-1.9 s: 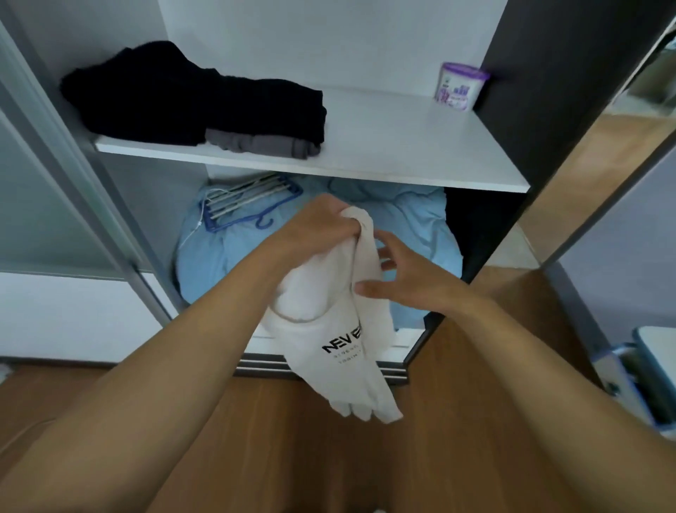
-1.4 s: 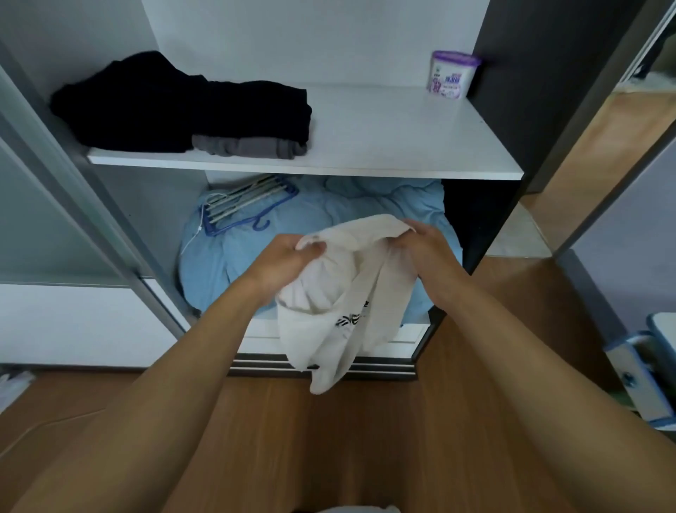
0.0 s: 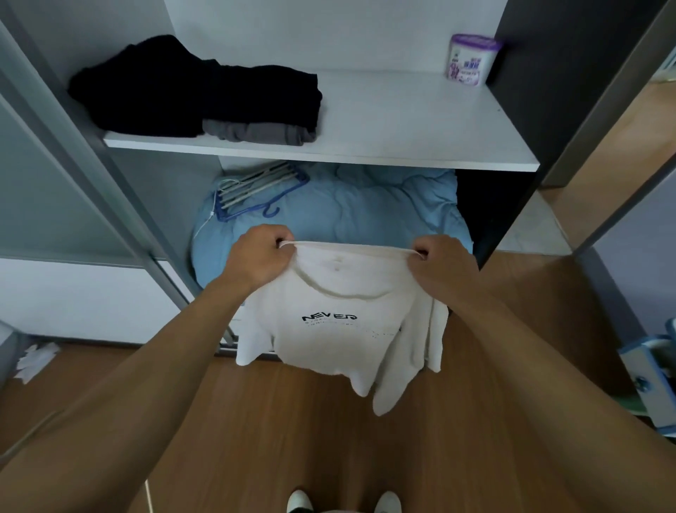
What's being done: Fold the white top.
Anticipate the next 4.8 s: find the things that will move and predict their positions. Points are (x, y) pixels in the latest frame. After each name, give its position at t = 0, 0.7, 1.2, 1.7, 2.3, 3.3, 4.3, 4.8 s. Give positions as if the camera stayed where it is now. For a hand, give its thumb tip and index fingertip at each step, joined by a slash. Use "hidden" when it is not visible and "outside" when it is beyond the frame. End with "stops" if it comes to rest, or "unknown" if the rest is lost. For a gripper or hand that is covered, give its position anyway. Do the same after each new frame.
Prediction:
white T-shirt with black print: (343, 315) (319, 324) (309, 330) (337, 315) (340, 332) (357, 335) (356, 332) (337, 344)
left hand: (284, 247)/(293, 252) (244, 248)/(247, 246) (273, 246)/(273, 249) (269, 259)/(268, 266) (271, 247)/(271, 260) (313, 280)/(313, 282) (354, 285)/(367, 267) (348, 282)/(352, 271)
right hand: (418, 254)/(423, 268) (377, 288)/(395, 307) (389, 298)/(402, 305) (414, 271)/(420, 280) (417, 274)/(423, 291) (420, 284)/(423, 288) (384, 291)/(366, 274) (364, 268)/(370, 269)

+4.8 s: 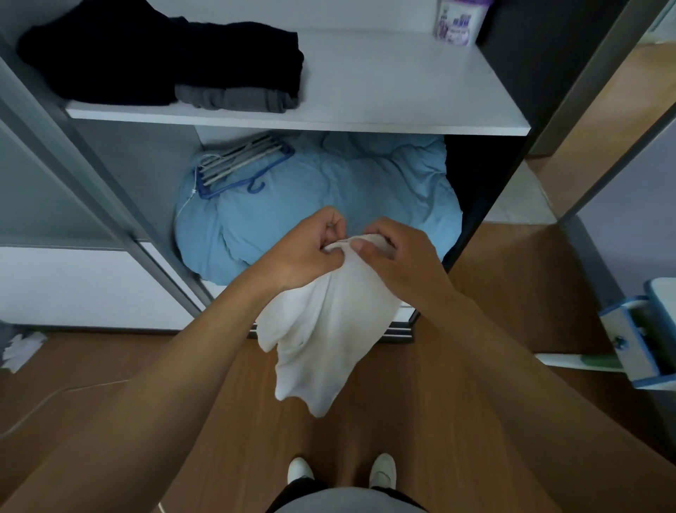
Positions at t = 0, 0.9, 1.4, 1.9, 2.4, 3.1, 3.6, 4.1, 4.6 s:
white T-shirt with black print: (330, 315) (369, 295) (322, 297) (336, 305) (351, 329) (345, 327) (337, 326) (336, 328) (346, 337)
left hand: (339, 253)/(343, 241) (280, 285)/(287, 285) (250, 259)/(260, 250) (255, 250)/(274, 245) (311, 267)/(325, 267) (307, 261)/(328, 271) (312, 278)/(324, 285) (316, 276)/(320, 282) (322, 299)/(304, 275)
right hand: (355, 237)/(361, 239) (360, 225)/(356, 225) (384, 256)/(376, 264) (352, 276)/(342, 277) (337, 265)/(321, 252) (387, 255)/(372, 278) (355, 287)/(359, 285) (360, 299)/(356, 293) (364, 296)/(364, 294)

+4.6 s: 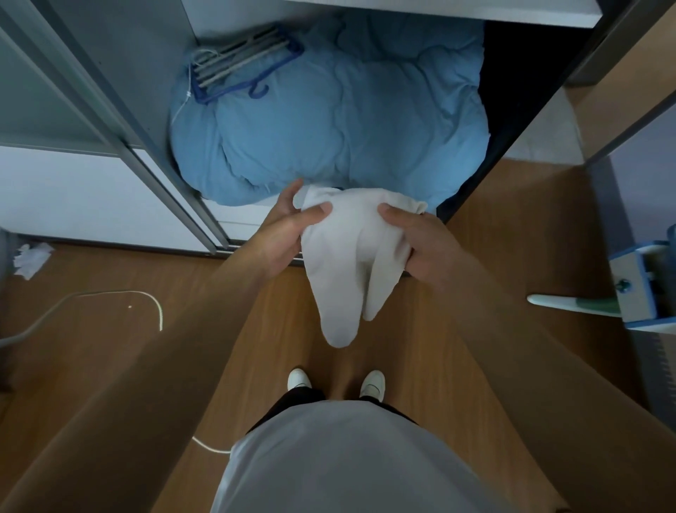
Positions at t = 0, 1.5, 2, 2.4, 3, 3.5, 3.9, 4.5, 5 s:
white T-shirt with black print: (353, 252) (368, 259) (366, 268) (345, 247) (318, 247) (246, 228) (201, 189) outside outside
left hand: (330, 209)/(311, 184) (325, 220)/(325, 215) (337, 208)/(345, 215) (310, 178)/(323, 194) (284, 216)/(266, 178) (248, 208)/(242, 170) (181, 169)/(182, 171) outside outside
right hand: (376, 208)/(375, 208) (370, 229)/(380, 231) (398, 171)/(390, 188) (381, 201)/(383, 202) (384, 197)/(393, 186) (321, 215)/(330, 219) (297, 172)/(306, 176) outside outside

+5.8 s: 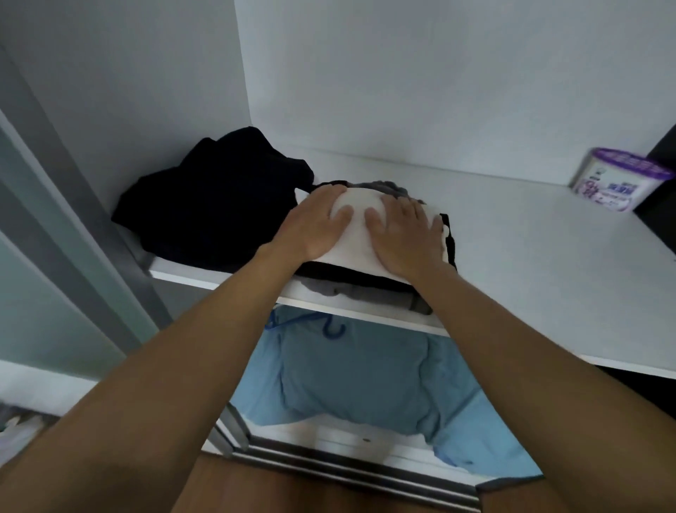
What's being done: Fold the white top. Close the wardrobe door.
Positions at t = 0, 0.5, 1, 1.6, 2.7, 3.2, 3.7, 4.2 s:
white T-shirt with black print: (359, 235) (395, 224) (399, 182) (387, 170) (409, 150) (409, 150) (409, 150) hidden
loose pile of black clothes: (211, 201) (218, 204) (254, 170) (262, 153) (261, 151) (261, 151) hidden hidden
stack of folded black and grey clothes: (364, 278) (349, 267) (377, 214) (373, 202) (412, 184) (412, 184) (412, 184) hidden
frosted glass sliding wardrobe door: (61, 238) (61, 238) (61, 238) hidden outside outside (201, 285) (384, 298)
left hand: (348, 207)/(345, 188) (262, 201)/(251, 185) (294, 172)/(288, 157) (296, 155)/(292, 142) (123, 302)/(119, 286) (181, 299)/(178, 313) (353, 333)/(350, 341) (515, 362)/(545, 358)
right hand: (369, 211)/(383, 201) (330, 203)/(346, 184) (355, 155)/(367, 147) (351, 147)/(359, 133) (39, 189)/(71, 193) (131, 208)/(151, 211) (367, 242)/(366, 240) (647, 287)/(639, 327)

